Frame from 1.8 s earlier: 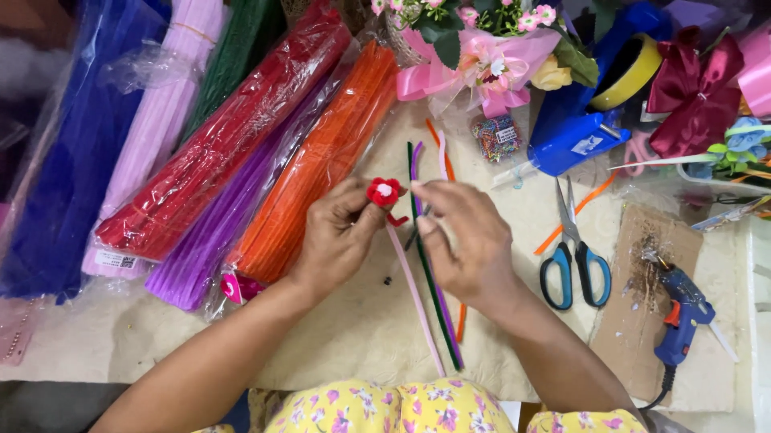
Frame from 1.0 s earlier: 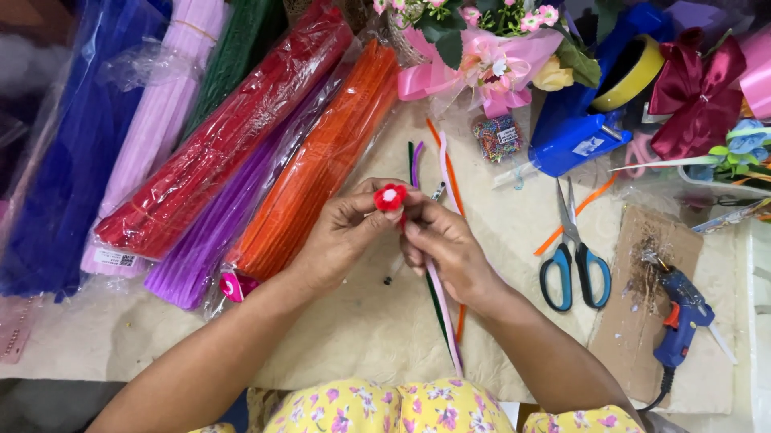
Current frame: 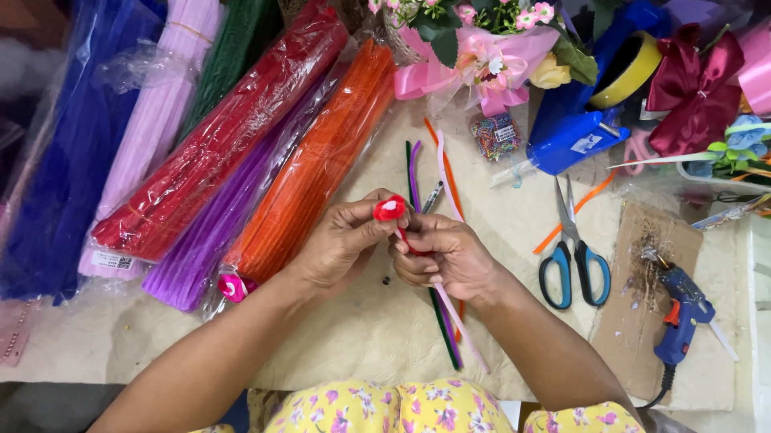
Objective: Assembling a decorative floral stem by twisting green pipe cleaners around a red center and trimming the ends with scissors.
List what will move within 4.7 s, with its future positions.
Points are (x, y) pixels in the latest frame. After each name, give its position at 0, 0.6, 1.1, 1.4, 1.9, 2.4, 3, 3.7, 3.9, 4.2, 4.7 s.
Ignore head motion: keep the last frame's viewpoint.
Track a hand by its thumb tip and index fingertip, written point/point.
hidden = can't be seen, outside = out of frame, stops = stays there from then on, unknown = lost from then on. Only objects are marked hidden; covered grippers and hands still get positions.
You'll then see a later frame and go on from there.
red pipe-cleaner flower with pink stem: (390, 212) (376, 181) (368, 173) (361, 175) (354, 169) (327, 141) (377, 178) (410, 178) (432, 163) (442, 127) (441, 123)
green pipe cleaner: (434, 296) (434, 296) (434, 296) (434, 296) (434, 296) (434, 296) (434, 296) (469, 290) (543, 301) (673, 325) hidden
black and clear pen: (429, 204) (429, 204) (429, 204) (429, 204) (429, 204) (429, 204) (452, 160) (472, 216) stops
long orange pipe cleaner: (457, 202) (457, 202) (457, 202) (457, 202) (457, 202) (457, 202) (493, 319) (497, 250) stops
light pink pipe cleaner: (447, 192) (447, 192) (447, 192) (447, 192) (447, 192) (447, 192) (463, 146) (518, 210) (548, 246) stops
left hand: (400, 219)/(408, 219) (382, 186)/(385, 185) (374, 183)/(383, 173) (369, 181)/(373, 175) (360, 179)/(370, 175) (328, 152)/(343, 149) (379, 185)/(383, 186) (404, 182)/(409, 170) (429, 171)/(435, 159) (442, 137)/(446, 135) (433, 137)/(439, 131)
right hand: (409, 240)/(400, 242) (404, 218)/(402, 224) (412, 211)/(391, 213) (396, 230)/(386, 246) (388, 236)/(376, 249) (420, 217)/(409, 203) (423, 197)/(430, 187) (441, 165)/(437, 168) (471, 158)/(468, 158) (487, 161)/(478, 158) (480, 190)/(468, 192)

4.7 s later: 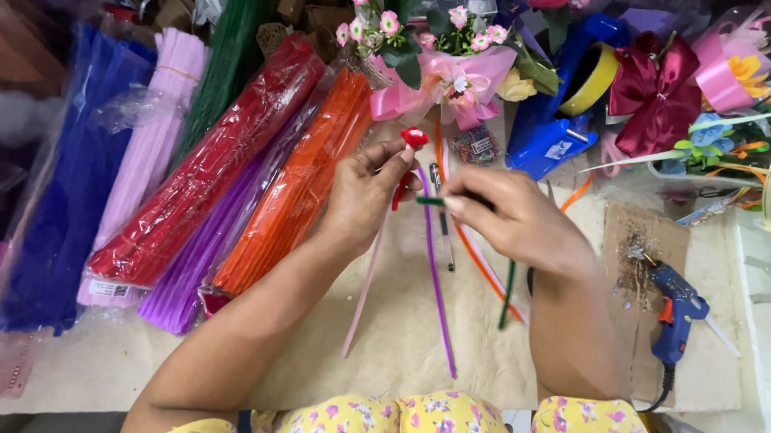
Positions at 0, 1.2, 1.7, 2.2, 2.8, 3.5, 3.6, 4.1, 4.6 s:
red pipe-cleaner flower with pink stem: (413, 140) (426, 145) (424, 151) (418, 153) (411, 150) (431, 176) (428, 171) (417, 149) (419, 149)
green pipe cleaner: (511, 267) (513, 176) (572, 165) (445, 169) (441, 171) (446, 175) (445, 173) (445, 158) (433, 159)
left hand: (406, 153)/(413, 147) (421, 160)/(427, 156) (418, 162)/(422, 162) (414, 164)/(420, 163) (423, 174)/(417, 158) (427, 183)/(429, 179) (427, 185)/(424, 176) (412, 159)/(428, 160) (414, 157)/(428, 157)
right hand: (449, 200)/(439, 202) (501, 173)/(492, 171) (610, 176)/(601, 173) (474, 180)/(468, 180) (454, 184)/(447, 178) (460, 183)/(464, 186) (461, 180)/(465, 184) (468, 177)/(465, 176) (465, 175)/(464, 176)

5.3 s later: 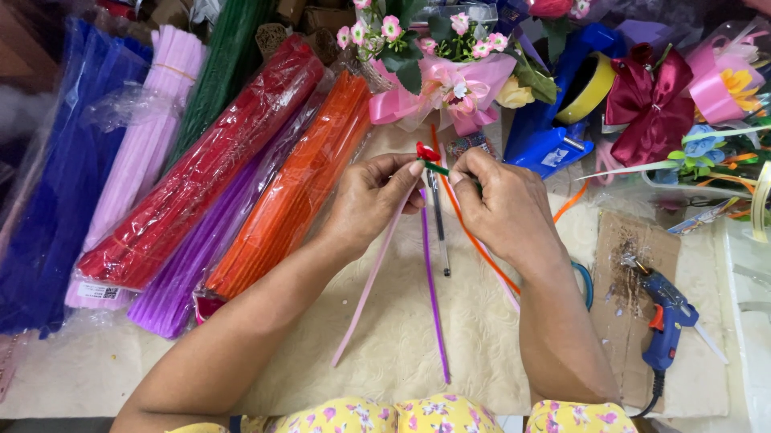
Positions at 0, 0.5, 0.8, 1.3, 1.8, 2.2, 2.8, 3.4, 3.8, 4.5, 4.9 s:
red pipe-cleaner flower with pink stem: (426, 155) (423, 156) (408, 166) (415, 178) (410, 180) (409, 173) stops
green pipe cleaner: (437, 168) (436, 169) (437, 172) (441, 190) (448, 175) (445, 207) (458, 175) (456, 176) (451, 182) (449, 204) (434, 199)
left hand: (421, 165)/(426, 162) (422, 173)/(421, 163) (409, 178)/(409, 176) (411, 176)/(416, 163) (408, 178)/(405, 174) (421, 217)/(428, 206) (428, 244)/(434, 259) (424, 247)/(434, 256) (423, 245)/(432, 255) (405, 244)/(412, 241) (377, 226)/(384, 220)
right hand: (462, 182)/(460, 183) (461, 181)/(458, 182) (463, 185)/(460, 185) (463, 198)/(466, 198) (481, 196)/(476, 186) (472, 212)/(464, 208) (474, 172)/(454, 186) (471, 158)/(460, 181) (467, 161)/(459, 183) (482, 164)/(481, 176) (477, 172)/(477, 186)

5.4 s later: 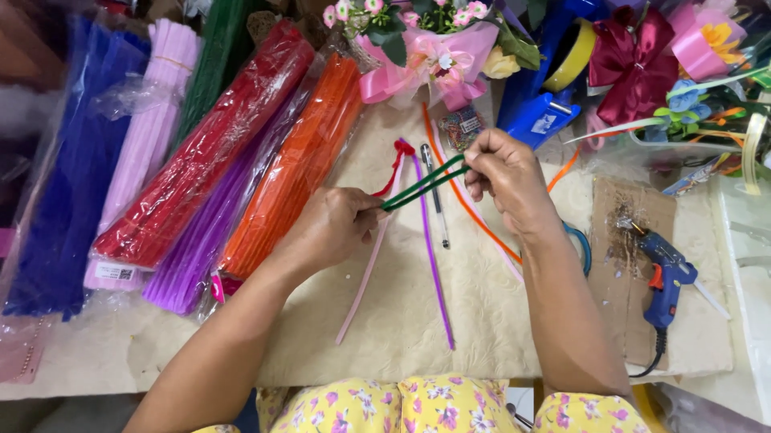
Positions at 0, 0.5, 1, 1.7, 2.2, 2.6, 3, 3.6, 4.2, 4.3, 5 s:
green pipe cleaner: (429, 182) (435, 219) (444, 170) (425, 150) (427, 150) (431, 154) (445, 168) (457, 176) (423, 153) (421, 145) (416, 169)
blue-handled scissors: (578, 244) (578, 244) (550, 218) (591, 230) (474, 220) (459, 207) (467, 185) (474, 186) (512, 207) (515, 206) (549, 197)
left hand: (371, 217)/(382, 207) (427, 241)/(427, 239) (438, 183)/(448, 198) (424, 164)/(435, 173) (415, 168)/(423, 182) (420, 169)/(421, 184) (427, 186)/(426, 191) (431, 197)/(430, 203) (422, 170)/(435, 170) (420, 164)/(434, 171) (426, 155)/(439, 151)
right hand: (470, 155)/(469, 158) (448, 206)/(446, 211) (547, 259)/(573, 244) (607, 270)/(608, 253) (498, 256)/(458, 265) (503, 230)/(441, 257) (508, 205)/(442, 232) (514, 203)/(451, 236) (504, 239)/(513, 211) (523, 239)/(530, 214) (456, 190)/(450, 176)

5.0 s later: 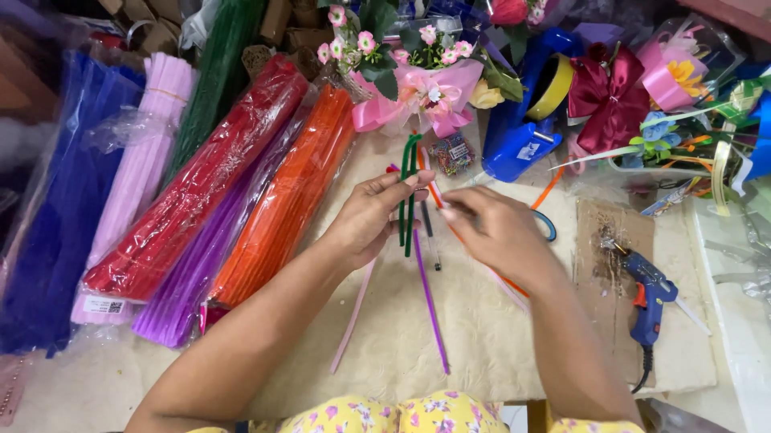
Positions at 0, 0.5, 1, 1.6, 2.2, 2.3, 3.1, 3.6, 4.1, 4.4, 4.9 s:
green pipe cleaner: (408, 192) (440, 179) (446, 180) (435, 177) (425, 218) (422, 218) (405, 227) (436, 206) (447, 204) (455, 188) (469, 155)
cut green pipe cleaner piece: hidden (391, 184) (418, 247) stops
left hand: (418, 179)/(431, 175) (404, 175)/(416, 172) (418, 209)/(421, 198) (430, 204)/(432, 211) (431, 205)/(439, 221) (432, 205)/(442, 219) (421, 208)/(440, 201) (426, 219)/(445, 175) (430, 207)/(441, 205) (443, 195)/(448, 192) (464, 174)/(461, 166)
right hand: (448, 212)/(442, 199) (439, 186)/(440, 194) (444, 187)/(438, 194) (434, 174)/(434, 153) (452, 184)/(429, 194) (445, 186)/(426, 195) (435, 193)/(410, 196) (457, 198)/(432, 175) (461, 196)/(446, 184) (477, 178)/(459, 167) (487, 144)/(475, 174)

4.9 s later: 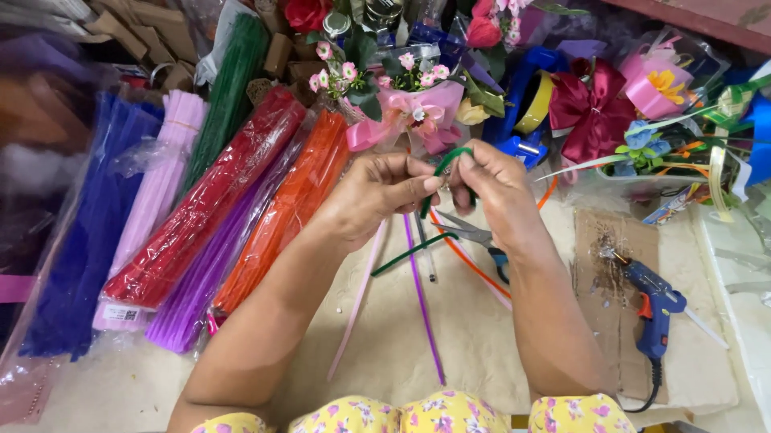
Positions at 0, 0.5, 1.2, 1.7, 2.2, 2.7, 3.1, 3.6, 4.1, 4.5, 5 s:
green pipe cleaner: (445, 166) (426, 171) (424, 179) (423, 175) (424, 170) (419, 172) (419, 174) (418, 173) (422, 174) (439, 184) (445, 195)
left hand: (439, 184)/(439, 177) (422, 168)/(427, 146) (423, 165)/(434, 150) (429, 178)/(437, 170) (430, 179)/(431, 173) (417, 173)/(418, 171) (420, 174)/(421, 175) (418, 173)/(423, 176) (408, 175)/(409, 171) (419, 166)/(420, 163) (431, 179)/(439, 176)
right hand: (461, 156)/(452, 184) (431, 188)/(431, 212) (426, 191)/(427, 220) (426, 188)/(424, 219) (424, 190)/(422, 216) (431, 189)/(431, 197) (437, 187)/(437, 196) (437, 185)/(438, 196) (438, 185)/(433, 185) (447, 172)/(432, 183) (445, 192)/(431, 177)

